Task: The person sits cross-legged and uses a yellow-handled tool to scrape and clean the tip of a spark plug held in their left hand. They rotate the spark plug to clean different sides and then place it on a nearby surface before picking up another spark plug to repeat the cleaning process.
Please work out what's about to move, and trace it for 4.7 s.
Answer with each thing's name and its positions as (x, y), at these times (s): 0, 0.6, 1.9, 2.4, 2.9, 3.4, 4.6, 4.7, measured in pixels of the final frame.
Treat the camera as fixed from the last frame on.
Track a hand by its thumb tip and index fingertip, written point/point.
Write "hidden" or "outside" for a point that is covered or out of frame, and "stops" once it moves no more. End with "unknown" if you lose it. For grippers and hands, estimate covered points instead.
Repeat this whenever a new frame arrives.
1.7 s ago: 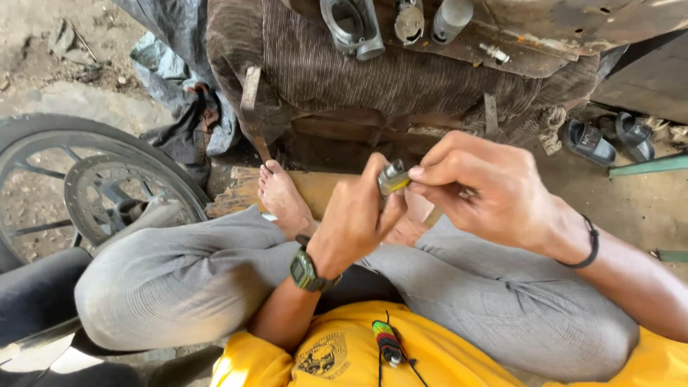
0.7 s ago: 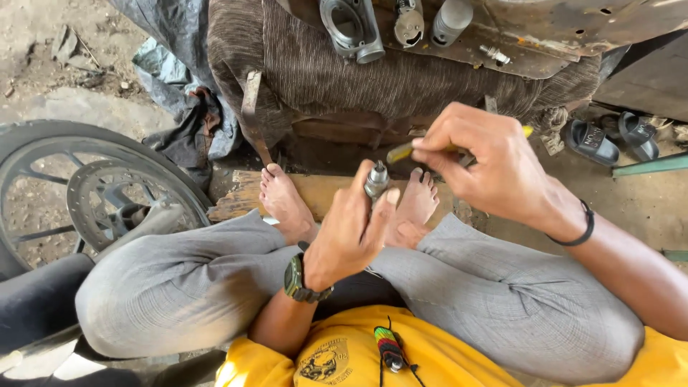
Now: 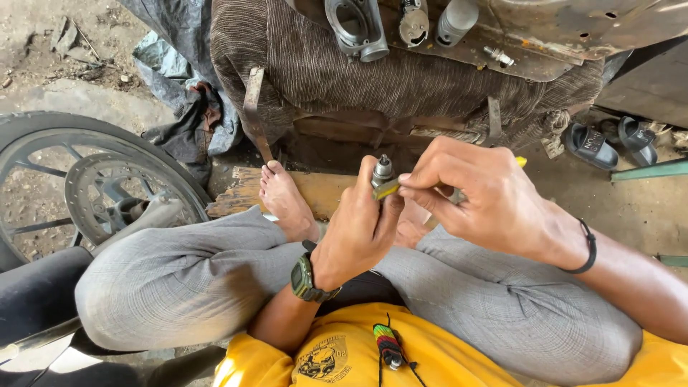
metal spark plug: (383, 176) (383, 173) (419, 169) (411, 173) (407, 175) (404, 174) (392, 179) (394, 180)
yellow-handled scraping tool: (448, 177) (460, 163) (482, 156) (479, 164) (477, 162) (476, 157) (465, 150) (463, 159)
left hand: (395, 189)/(386, 185) (395, 189)/(386, 187) (423, 187)/(436, 159) (414, 190)/(426, 195) (410, 190)/(431, 187) (406, 195)/(422, 205) (407, 192)/(433, 193) (409, 193)/(413, 208)
right hand: (403, 189)/(416, 185) (410, 181)/(423, 180) (453, 160)/(454, 148) (432, 183)/(444, 172) (429, 180)/(441, 171) (427, 178)/(434, 170) (417, 176)/(425, 168) (417, 181)/(423, 174)

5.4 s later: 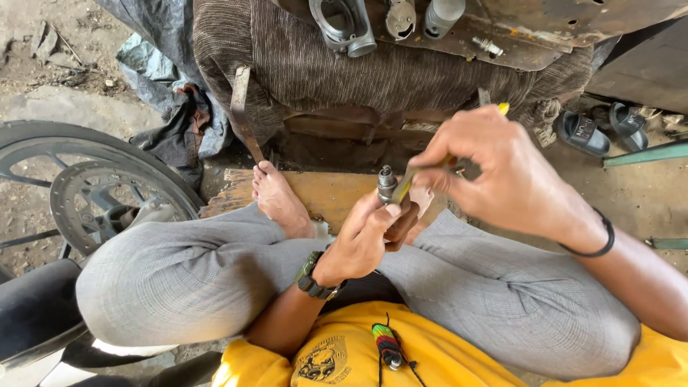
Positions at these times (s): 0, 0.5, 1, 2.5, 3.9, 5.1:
yellow-handled scraping tool: (448, 155) (450, 157) (450, 155) (451, 150) (440, 176) (443, 165)
left hand: (397, 200)/(417, 214) (401, 204)/(402, 219) (402, 203)/(393, 224) (399, 198)/(415, 214) (393, 214)/(378, 224) (397, 212)/(377, 220)

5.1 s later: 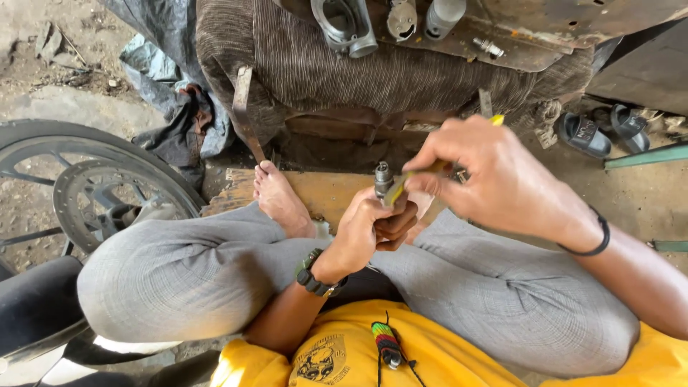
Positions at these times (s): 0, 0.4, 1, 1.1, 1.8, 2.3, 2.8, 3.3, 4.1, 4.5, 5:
metal spark plug: (383, 183) (384, 177) (382, 175) stops
yellow-handled scraping tool: (443, 162) (451, 151) (458, 150) (455, 157) (464, 149) (464, 147) (464, 145) (462, 150) (463, 155) (471, 147) (469, 149)
left hand: (397, 209)/(377, 217) (398, 189)/(395, 218) (398, 189)/(410, 179) (399, 190)/(407, 170) (405, 189)/(402, 180) (401, 189)/(396, 180) (400, 187)/(395, 176) (404, 188)/(409, 179) (403, 188)/(412, 183) (403, 186)/(404, 181) (404, 185)/(401, 179)
right hand: (406, 185)/(415, 175) (410, 171)/(418, 161) (410, 173)/(423, 162) (409, 175)/(423, 164) (414, 170)/(429, 159) (411, 170)/(428, 159) (413, 165)/(430, 156) (414, 168)/(429, 158) (414, 171)/(432, 163) (417, 167)/(436, 161) (415, 168)/(437, 160)

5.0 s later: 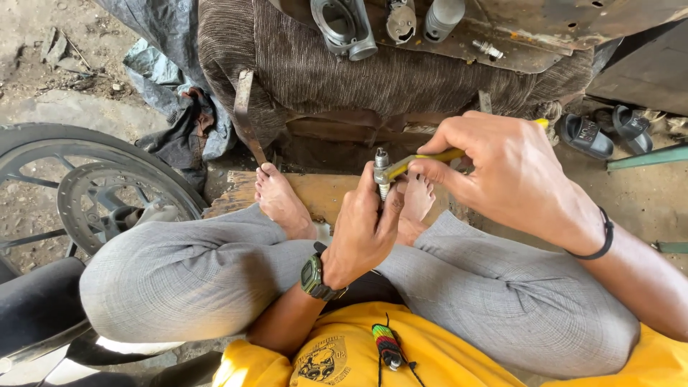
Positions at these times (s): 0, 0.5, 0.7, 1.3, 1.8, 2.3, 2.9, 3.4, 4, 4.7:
yellow-handled scraping tool: (463, 149) (463, 153) (457, 161) (459, 155) (456, 160) (457, 164) (457, 162) (457, 161) (452, 166) (458, 161)
left hand: (400, 186)/(397, 179) (399, 189)/(393, 182) (400, 190)/(393, 182) (402, 190)/(403, 177) (398, 190)/(405, 183) (396, 193)/(408, 194) (392, 192)/(403, 199) (392, 194)/(400, 208) (390, 197)/(390, 215) (392, 195)/(396, 212)
right hand: (410, 168)/(433, 160) (411, 169)/(432, 161) (408, 175)/(429, 166) (410, 172)/(429, 166) (408, 176)/(424, 169) (410, 181)/(425, 172) stops

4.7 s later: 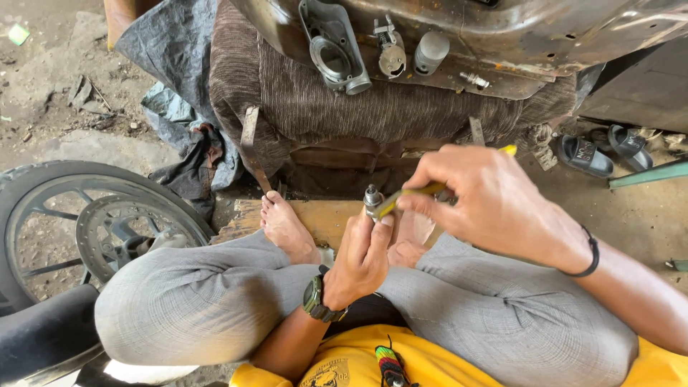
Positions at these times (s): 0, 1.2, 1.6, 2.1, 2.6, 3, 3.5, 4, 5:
left hand: (386, 217)/(391, 233) (387, 216)/(392, 232) (387, 215)/(397, 223) (386, 216)/(399, 218) (390, 216)/(401, 216) (387, 216)/(399, 214) (387, 218)/(399, 218) (388, 215)/(397, 215) (389, 217)/(399, 213)

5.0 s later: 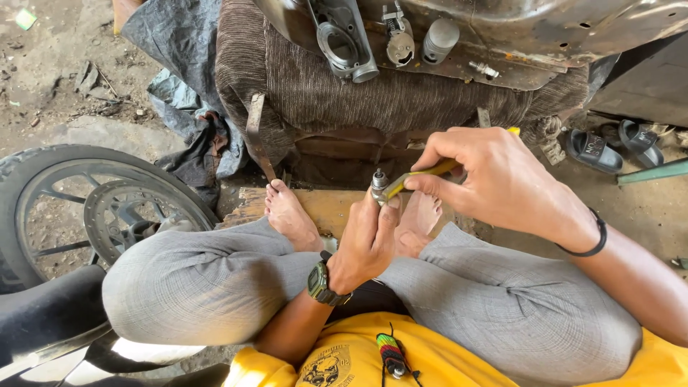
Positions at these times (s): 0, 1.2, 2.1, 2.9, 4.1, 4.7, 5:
yellow-handled scraping tool: (450, 163) (451, 162) (446, 172) (455, 176) (461, 170) (456, 177) (453, 186)
right hand: (405, 190)/(421, 182) (403, 184)/(424, 175) (399, 188)/(424, 181) (405, 187)/(431, 180) (412, 186)/(436, 180) (408, 193)/(432, 186) (404, 197)/(432, 188)

